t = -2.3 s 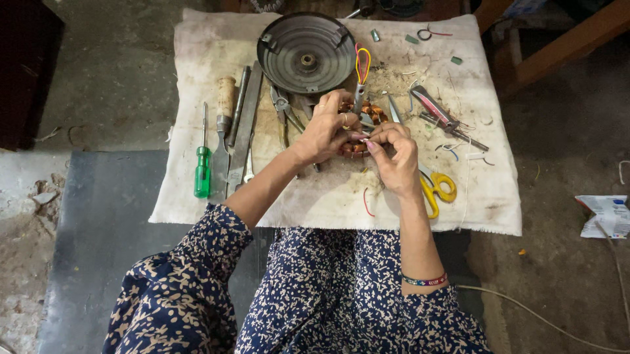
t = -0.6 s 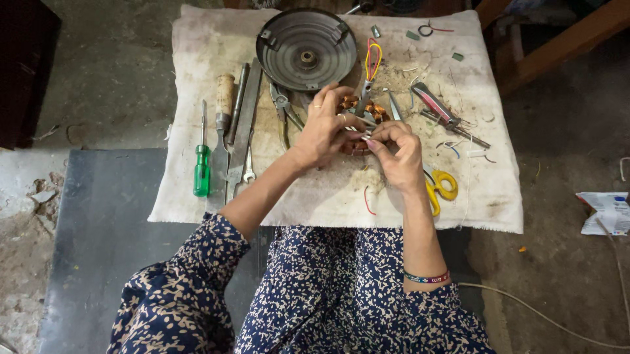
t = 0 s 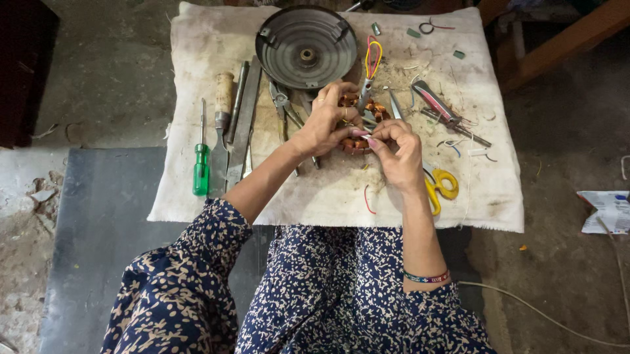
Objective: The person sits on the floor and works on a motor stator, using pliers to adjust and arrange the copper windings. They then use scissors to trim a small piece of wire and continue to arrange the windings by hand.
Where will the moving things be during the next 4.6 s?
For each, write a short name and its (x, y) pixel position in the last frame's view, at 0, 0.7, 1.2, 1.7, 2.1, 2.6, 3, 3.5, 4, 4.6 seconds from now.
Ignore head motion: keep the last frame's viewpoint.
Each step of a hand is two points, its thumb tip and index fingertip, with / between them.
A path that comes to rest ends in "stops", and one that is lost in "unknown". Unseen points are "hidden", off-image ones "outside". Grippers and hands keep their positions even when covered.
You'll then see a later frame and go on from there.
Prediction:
left hand: (361, 137)/(358, 129) (352, 128)/(355, 120) (336, 127)/(337, 120) (339, 126)/(344, 118) (336, 129)/(346, 117) (337, 126)/(342, 118) stops
right hand: (370, 142)/(375, 140) (369, 144)/(374, 142) (356, 139)/(365, 132) (354, 132)/(358, 129) (358, 126)/(361, 126) (343, 129)/(351, 126) (346, 129)/(351, 129) (349, 129)/(356, 130) (385, 138)/(380, 133) (367, 144)/(368, 135)

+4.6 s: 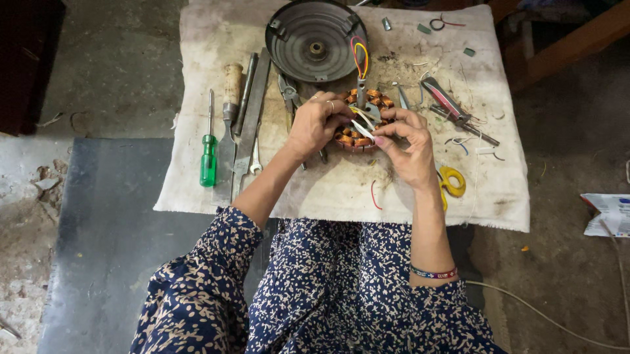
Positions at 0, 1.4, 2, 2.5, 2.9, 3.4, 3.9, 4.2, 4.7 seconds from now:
left hand: (345, 121)/(348, 115) (345, 118)/(344, 115) (341, 117)/(340, 113) (339, 122)/(342, 116) (337, 121)/(340, 116) (342, 119)/(340, 114) (334, 127)/(339, 114) (350, 146)/(350, 125) (354, 143)/(349, 114)
right hand: (376, 141)/(376, 133) (356, 130)/(359, 121) (352, 129)/(357, 120) (345, 126)/(352, 124) (349, 128)/(355, 127) (368, 136)/(366, 129) (369, 143)/(372, 126) (404, 123)/(410, 109) (404, 127)/(405, 116)

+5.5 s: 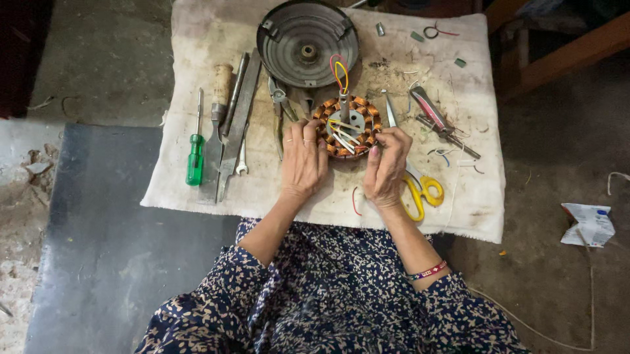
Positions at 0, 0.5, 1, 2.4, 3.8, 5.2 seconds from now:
motor stator with copper windings: (346, 125) (345, 126) (344, 127) (345, 129) stops
left hand: (322, 143)/(316, 121) (324, 147)/(318, 122) (324, 145)/(317, 121) (333, 145)/(329, 136) (333, 159)/(328, 136) (330, 155)/(336, 130)
right hand: (375, 148)/(381, 136) (358, 153)/(358, 145) (349, 145)/(351, 142) (351, 153)/(354, 148) (356, 123)/(351, 105) (348, 129)/(360, 112)

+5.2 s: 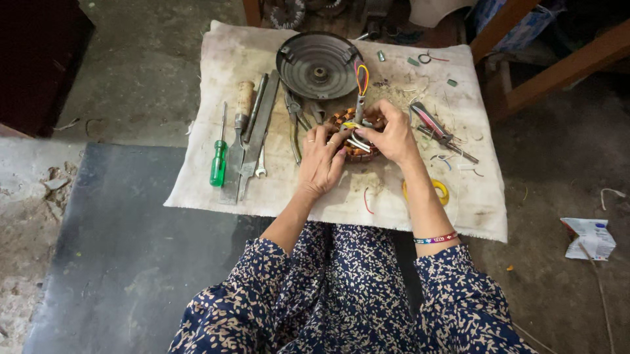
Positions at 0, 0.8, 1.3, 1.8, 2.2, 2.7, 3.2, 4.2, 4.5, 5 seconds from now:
motor stator with copper windings: (355, 133) (357, 135) (359, 133) (362, 133) (363, 136) (364, 136) stops
left hand: (344, 151)/(349, 129) (348, 135)/(345, 130) (340, 135)/(355, 129) (353, 137)/(363, 131) (358, 146)/(360, 136) (362, 152)/(362, 142) (362, 150)/(367, 142) (365, 140)/(371, 128) (371, 140)/(371, 131) (362, 151)/(372, 141)
right hand: (359, 131)/(369, 116) (361, 144)/(362, 140) (363, 142)/(366, 137) (369, 136)/(371, 132) (382, 135)/(375, 134) (382, 155)/(380, 145) stops

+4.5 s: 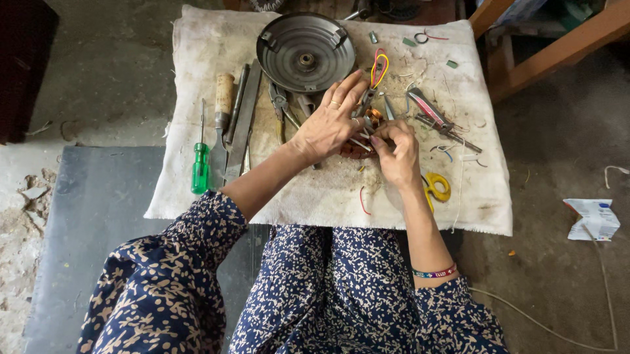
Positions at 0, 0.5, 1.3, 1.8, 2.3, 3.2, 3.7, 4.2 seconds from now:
left hand: (361, 130)/(361, 120) (352, 142)/(362, 131) (361, 137)/(368, 129) (362, 149)/(368, 134) (363, 143)/(367, 130) (356, 143)/(363, 129) (353, 136)/(360, 128) (354, 136)/(357, 128)
right hand: (375, 140)/(377, 136) (374, 141)/(375, 138) (379, 134)/(380, 137) (377, 134)/(379, 137) (375, 135)/(377, 139) (393, 134)/(388, 126) (380, 135)/(373, 130) (380, 135)/(370, 134)

